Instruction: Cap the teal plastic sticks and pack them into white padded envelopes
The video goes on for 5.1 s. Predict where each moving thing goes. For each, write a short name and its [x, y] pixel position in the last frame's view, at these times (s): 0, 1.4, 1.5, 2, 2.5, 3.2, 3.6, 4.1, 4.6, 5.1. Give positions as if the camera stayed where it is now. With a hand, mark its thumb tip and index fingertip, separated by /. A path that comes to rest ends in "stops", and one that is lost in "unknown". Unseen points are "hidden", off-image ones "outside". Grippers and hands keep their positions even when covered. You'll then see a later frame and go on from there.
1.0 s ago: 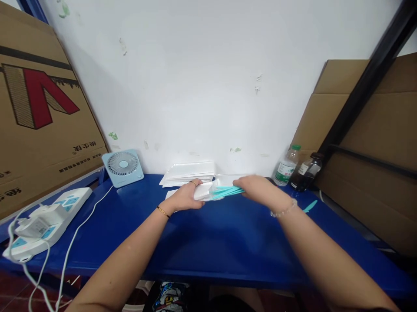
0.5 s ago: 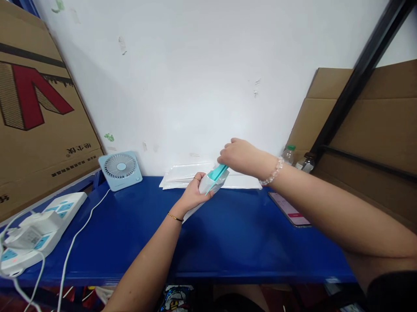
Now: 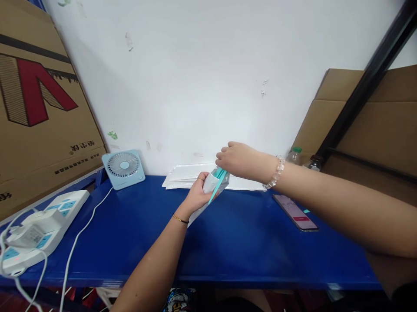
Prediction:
bunch of teal plastic sticks: [219, 179] [218, 161] [215, 165] [215, 166] hidden hidden hidden hidden hidden hidden
white padded envelope: [206, 193] [199, 195] [198, 195] [199, 193] [194, 198] [215, 189] [241, 174] [246, 180] stops
left hand: [220, 192]/[213, 179] [212, 187]/[207, 175] [210, 186]/[205, 174] [211, 186]/[205, 174] [204, 191]/[208, 174] [211, 183]/[211, 178] [189, 179]/[185, 176] [197, 184]/[196, 185] [202, 185]/[204, 187] [204, 183]/[208, 186]
right hand: [226, 165]/[227, 168] [227, 144]/[231, 149] [227, 149]/[227, 153] [222, 154]/[224, 159] [218, 171]/[215, 170] [219, 170]/[230, 172] [262, 170]/[263, 177] [219, 178]/[215, 174] [223, 175]/[219, 174] [219, 174]/[218, 175]

